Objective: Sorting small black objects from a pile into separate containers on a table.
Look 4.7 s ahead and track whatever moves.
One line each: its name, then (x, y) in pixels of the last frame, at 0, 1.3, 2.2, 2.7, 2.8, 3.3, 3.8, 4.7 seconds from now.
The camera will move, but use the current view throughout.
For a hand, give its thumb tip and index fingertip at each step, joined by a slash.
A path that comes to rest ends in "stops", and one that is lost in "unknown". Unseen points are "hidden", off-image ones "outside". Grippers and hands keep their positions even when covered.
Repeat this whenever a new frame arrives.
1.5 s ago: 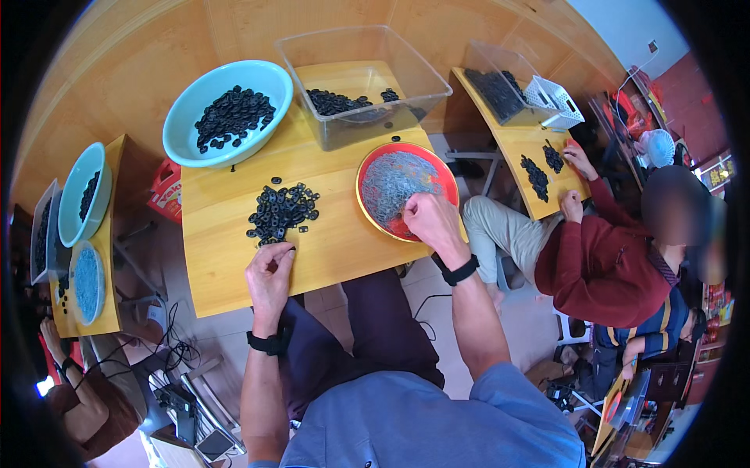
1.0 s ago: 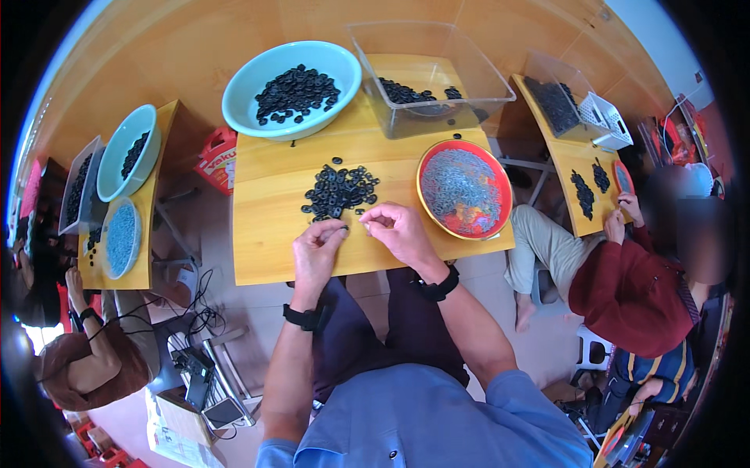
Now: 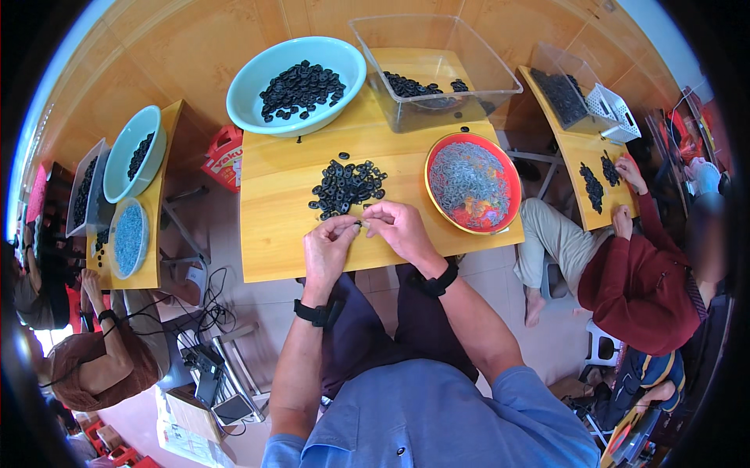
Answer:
small black oval plastic cap: hidden (388, 221) (376, 212) (369, 215) (369, 215) (366, 217) stops
right hand: (367, 221)/(366, 217) (388, 203)/(385, 199) (380, 214)/(375, 215) (377, 217)/(370, 215) (377, 218)/(370, 215) (373, 217)/(368, 217) stops

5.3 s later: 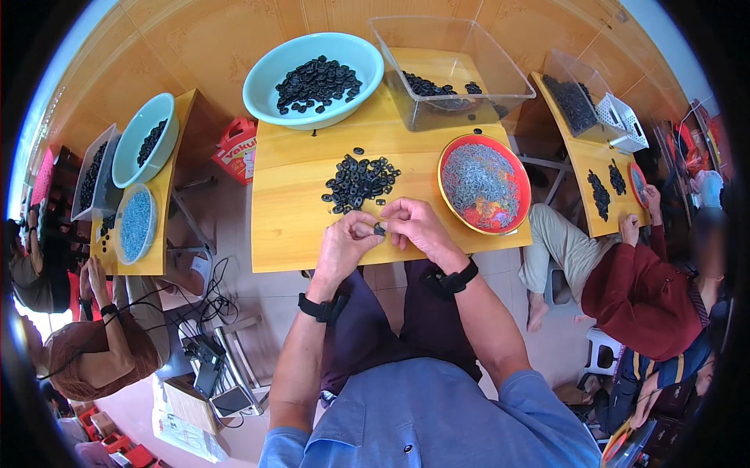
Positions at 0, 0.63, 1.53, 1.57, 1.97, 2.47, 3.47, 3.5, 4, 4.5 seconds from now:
small black oval plastic shell: (381, 202) (381, 202) (381, 202) (381, 202) (381, 202) (378, 209) (366, 225) stops
left hand: (380, 237)/(375, 224) (386, 244)/(377, 230) (388, 241)/(377, 224) (385, 237)/(374, 221) (355, 213)/(350, 205) (361, 220)/(359, 214) (364, 229)/(363, 223) stops
right hand: (386, 222)/(384, 217) (382, 231)/(388, 228) (386, 225)/(388, 224) (386, 218)/(388, 216) (390, 177)/(387, 176) (386, 208)/(387, 205) (470, 202)/(470, 200) (478, 202)/(478, 201) (483, 203)/(478, 203) (470, 212)/(467, 212)

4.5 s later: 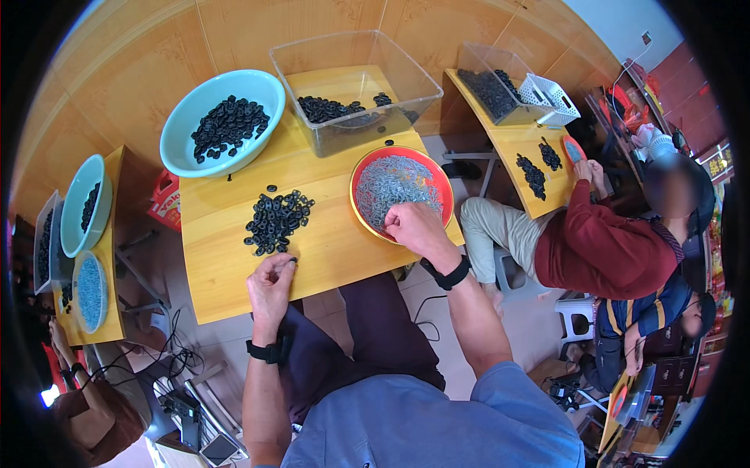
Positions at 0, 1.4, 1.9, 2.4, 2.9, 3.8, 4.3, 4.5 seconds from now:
small black oval plastic shell: (293, 260) (289, 256) (294, 257) (294, 257) (293, 257) (282, 253) (272, 249) (275, 251)
tiny metal spring: (384, 226) (300, 253) (302, 253) (301, 253) (299, 254) hidden hidden hidden
left hand: (290, 263)/(290, 257) (289, 259)/(289, 251) (294, 260)/(294, 254) (294, 258)/(294, 253) (294, 259)/(294, 254) (287, 255)/(286, 250) (274, 250)/(271, 246) (277, 251)/(275, 247)
right hand: (395, 225)/(391, 226) (310, 255)/(305, 251) (309, 253)/(305, 250) (310, 253)/(305, 250) (306, 252)/(304, 251) (304, 249)/(300, 245) (318, 247)/(307, 243) (312, 239)/(306, 233)

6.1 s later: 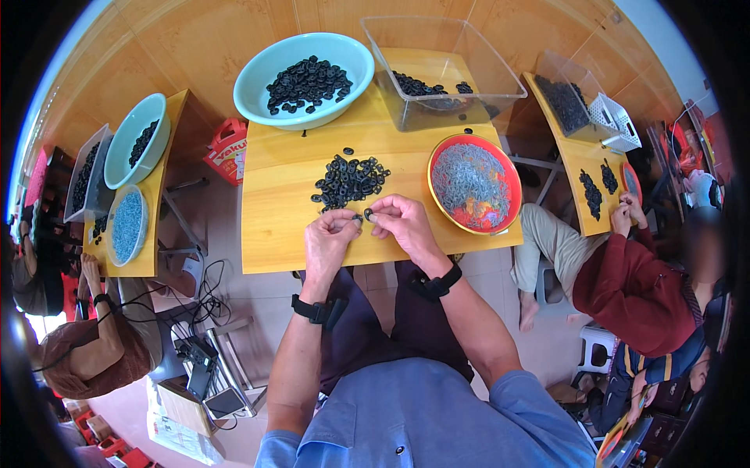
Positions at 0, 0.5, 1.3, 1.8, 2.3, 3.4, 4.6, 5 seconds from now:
small black oval plastic shell: (357, 218) (358, 218) (360, 218) (363, 218) (365, 221) (368, 234) (337, 103) hidden
small black oval plastic cap: (368, 214) (368, 214) (365, 217) (365, 217) (367, 220) (369, 233) (337, 103) hidden
left hand: (356, 221)/(354, 216) (357, 221)/(355, 216) (357, 221)/(356, 216) (360, 221)/(358, 218) (363, 224)/(360, 219) (378, 240)/(367, 228) (332, 208)/(327, 199) (337, 210)/(337, 205)
right hand: (372, 216)/(372, 212) (371, 216)/(371, 213) (370, 218)/(370, 215) (371, 219)/(370, 215) (373, 220)/(370, 217) (374, 228)/(377, 223) (375, 127)/(369, 120) (379, 206)/(377, 201)

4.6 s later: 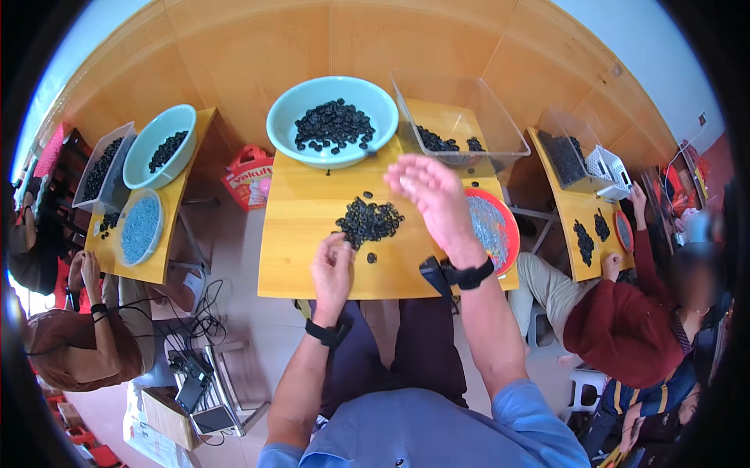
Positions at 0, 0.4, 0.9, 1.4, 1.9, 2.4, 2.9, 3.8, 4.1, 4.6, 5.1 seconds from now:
left hand: (349, 246)/(345, 238) (353, 249)/(354, 244) (369, 263)/(371, 253) (368, 257)/(366, 250) (364, 264)/(364, 257) (364, 265)/(363, 259) unknown
right hand: (402, 178)/(397, 171) (392, 249)/(390, 244) (379, 262)/(381, 255) (385, 256)/(386, 252) (381, 268)/(383, 265) (490, 261)/(492, 258) (482, 247)/(484, 245) (478, 249)/(479, 245) (483, 244)/(481, 240) (486, 250)/(484, 249) (484, 259)/(481, 257)

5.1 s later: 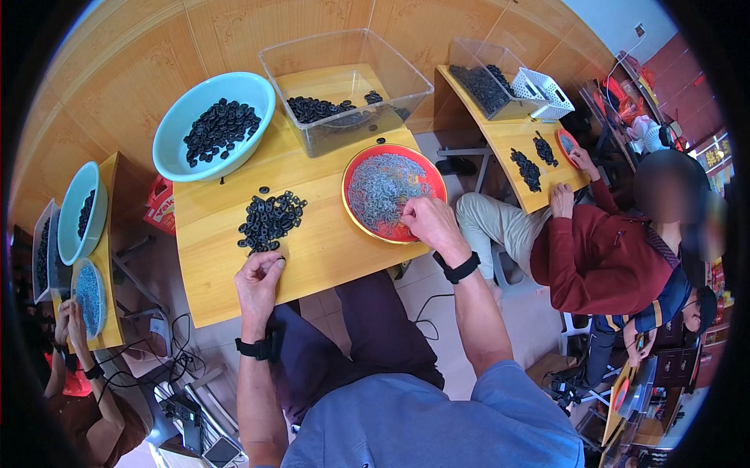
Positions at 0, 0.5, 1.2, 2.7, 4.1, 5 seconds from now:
small black oval plastic shell: (282, 257) (281, 258) (286, 257) (290, 254) (288, 254) (260, 246)
left hand: (281, 263)/(279, 256) (280, 262)/(278, 255) (286, 259)/(284, 252) (288, 258)/(284, 252) (287, 256)/(282, 250) (260, 249)/(257, 241)
right hand: (411, 216)/(408, 214) (412, 220)/(410, 221) (300, 250)/(298, 246) (300, 254)/(298, 250) (296, 252)/(298, 250) (296, 243)/(296, 241)

